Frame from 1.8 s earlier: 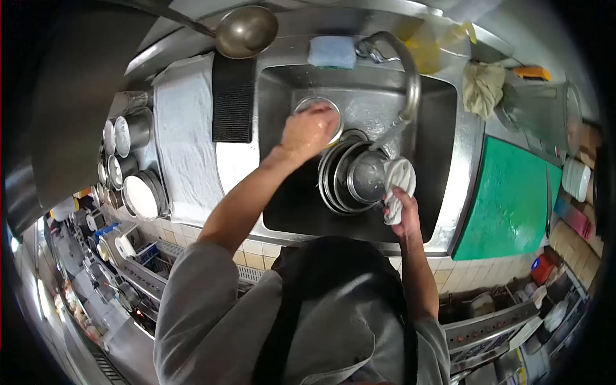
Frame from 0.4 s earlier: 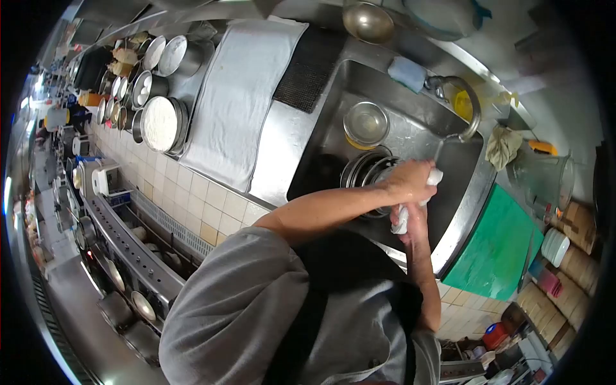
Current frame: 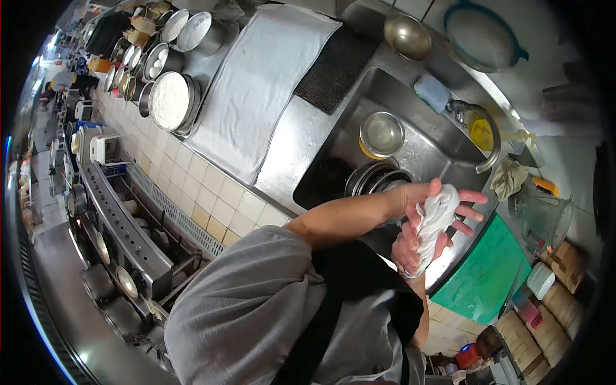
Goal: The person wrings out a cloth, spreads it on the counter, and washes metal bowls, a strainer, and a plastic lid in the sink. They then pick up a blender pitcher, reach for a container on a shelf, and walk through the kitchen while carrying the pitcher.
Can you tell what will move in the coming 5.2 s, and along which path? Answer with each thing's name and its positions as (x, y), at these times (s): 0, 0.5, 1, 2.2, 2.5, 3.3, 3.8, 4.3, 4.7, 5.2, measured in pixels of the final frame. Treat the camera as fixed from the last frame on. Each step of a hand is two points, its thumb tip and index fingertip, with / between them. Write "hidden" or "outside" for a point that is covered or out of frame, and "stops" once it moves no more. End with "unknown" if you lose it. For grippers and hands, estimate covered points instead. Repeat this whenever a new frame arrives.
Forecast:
white cloth: (433, 223) (426, 222) (418, 209) (409, 222) (414, 231) (399, 229) (406, 230) (382, 224) (333, 268) (296, 324)
left hand: (442, 187)/(484, 201) (447, 229)/(448, 220) (441, 204)/(432, 199) (303, 138)/(287, 114) (362, 205)/(372, 185) (348, 138)/(343, 111) (385, 169)/(390, 153) (381, 206)/(389, 191) (329, 282)/(295, 244) (279, 328)/(276, 325)
right hand: (447, 241)/(417, 223) (409, 223)/(406, 213) (408, 203)/(416, 192) (393, 227)/(399, 221) (398, 235)/(405, 229) (385, 237)/(396, 223) (386, 237)/(405, 224) (378, 250)/(402, 216) (372, 271)/(374, 246) (293, 324)/(295, 296)

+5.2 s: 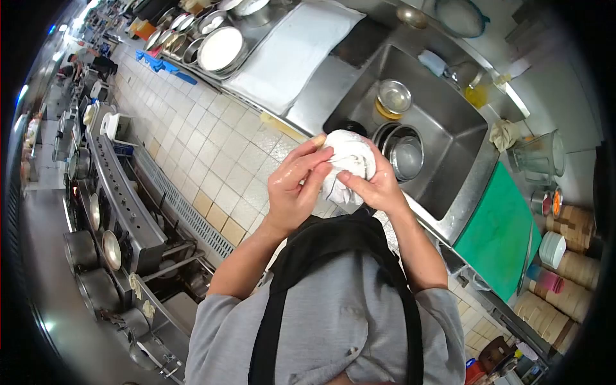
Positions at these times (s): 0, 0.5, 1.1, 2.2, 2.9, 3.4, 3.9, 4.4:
white cloth: (346, 166) (261, 169) (256, 163) (296, 189) (280, 131) (308, 75) (325, 69) (330, 88)
left hand: (327, 167)/(327, 153) (178, 148)/(187, 147) (179, 176)/(190, 155) (191, 187)/(195, 176) (195, 85)/(198, 83) (245, 2)/(246, 3) outside outside
right hand: (340, 176)/(345, 136) (229, 199)/(235, 157) (204, 165)/(202, 157) (294, 188)/(296, 176) (342, 131)/(345, 125) (369, 41)/(367, 44) (379, 24)/(381, 31) (396, 43)/(403, 40)

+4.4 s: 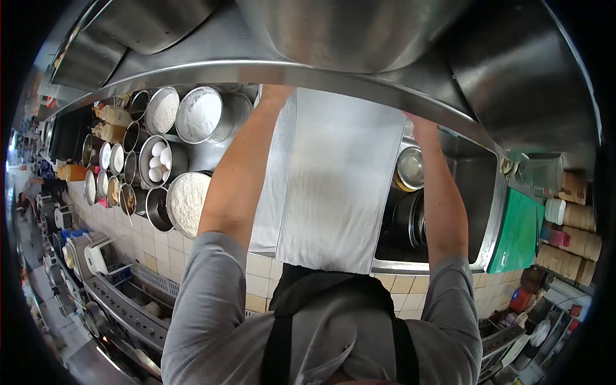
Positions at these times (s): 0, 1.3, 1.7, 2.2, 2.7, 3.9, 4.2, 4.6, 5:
white cloth: (335, 173) (334, 178) (334, 178) (336, 188) (338, 186) (338, 193) (337, 189) (334, 190) (335, 176)
left hand: (298, 70)/(294, 70) (236, 208)/(235, 201) (274, 266)/(273, 257) (281, 268)/(278, 261) (286, 254)/(277, 249) (281, 270)/(283, 260) (268, 250)/(269, 244) (275, 267)/(277, 258) (295, 273)/(297, 259)
right hand: (405, 107)/(411, 99) (410, 213)/(407, 208) (381, 264)/(380, 259) (372, 281)/(373, 276) (367, 270)/(373, 261) (377, 278)/(377, 270) (395, 261)/(397, 255) (371, 278)/(371, 273) (396, 284)/(396, 280)

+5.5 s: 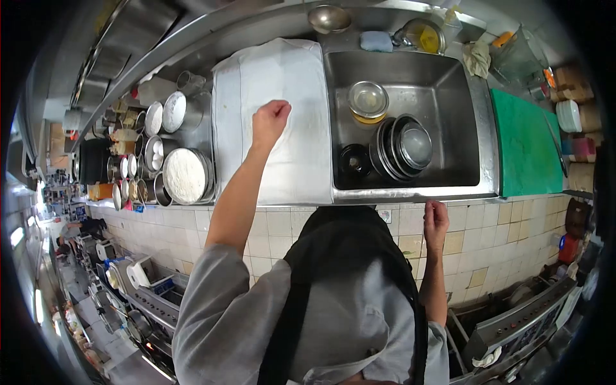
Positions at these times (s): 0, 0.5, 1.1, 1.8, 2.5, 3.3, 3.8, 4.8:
white cloth: (292, 125) (291, 131) (291, 128) (295, 111) stops
large steel bowl: (398, 148) (398, 148) (398, 148) (398, 148) (397, 150) (423, 127) (433, 121) (436, 138)
left hand: (289, 107)/(286, 104) (306, 50)/(304, 43) (329, 48)/(325, 41) (362, 124)/(362, 123) (382, 149)/(373, 146) (425, 129)/(427, 126) (412, 94)/(414, 74) (414, 37)/(419, 49)
right hand: (428, 205)/(427, 205) (430, 221)/(430, 219) (426, 207)/(427, 203) (432, 172)/(432, 167) (473, 153)/(471, 151) (473, 156)/(472, 153) (466, 138)/(467, 126) (463, 151)/(458, 149)

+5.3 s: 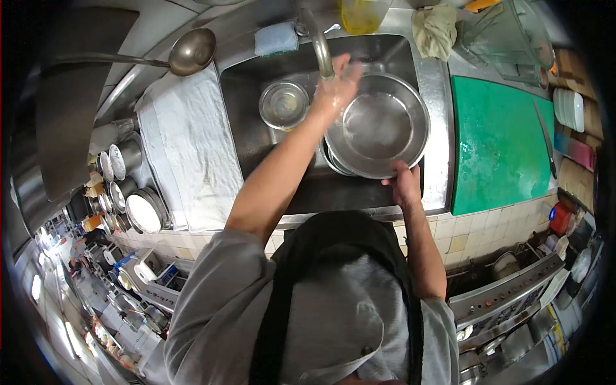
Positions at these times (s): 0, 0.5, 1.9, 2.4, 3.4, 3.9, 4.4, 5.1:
large steel bowl: (376, 125) (354, 153) (364, 158) (309, 204) (173, 104) stops
large perforated steel colander: (338, 157) (338, 157) (338, 157) (338, 157) (338, 157) (352, 140) (357, 136) (355, 127)
round clear plastic lid: (352, 153) (352, 153) (352, 153) (352, 153) (352, 153) (352, 153) (352, 153) (337, 157)
left hand: (359, 66)/(347, 61) (353, 115)/(368, 108) (334, 176)/(360, 155) (259, 204)/(230, 192) (170, 134)/(178, 128) (313, 128)/(314, 123) (344, 116)/(349, 100) (319, 134)/(330, 113)
right hand: (394, 162)/(392, 154) (397, 174)/(399, 142) (395, 177)/(399, 153) (370, 187)/(369, 162) (370, 179)/(376, 162) (379, 133)/(388, 119) (379, 145)/(388, 137) (371, 155)/(375, 148)

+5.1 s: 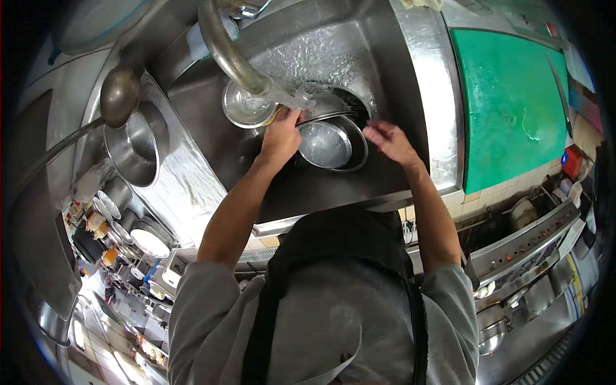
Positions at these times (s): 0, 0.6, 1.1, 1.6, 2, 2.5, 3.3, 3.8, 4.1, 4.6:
large perforated steel colander: (337, 108) (323, 109) (335, 76) (317, 149) (339, 141) (318, 179) (355, 171) (190, 195) (121, 170) (123, 166)
small steel strainer bowl: (332, 142) (324, 158) (329, 149) (302, 155) (282, 159) stops
round clear plastic lid: (323, 145) hidden hidden hidden hidden hidden (302, 143) stops
left hand: (295, 126)/(303, 99) (304, 168)/(317, 145) (320, 151)/(332, 129) (324, 94)/(327, 85) (286, 107)/(271, 72) (260, 197)/(252, 179) (254, 201)/(256, 184) (176, 224)/(151, 219) (125, 204)/(113, 198) (217, 186)/(214, 174)
right hand: (362, 137)/(367, 124) (357, 108)/(356, 91) (394, 77)/(391, 49) (371, 141)/(365, 126) (399, 151)/(397, 132) (381, 169)/(381, 156) (403, 189)/(402, 169) (312, 225)/(308, 194) (332, 192)/(332, 168) (355, 168)/(356, 157)

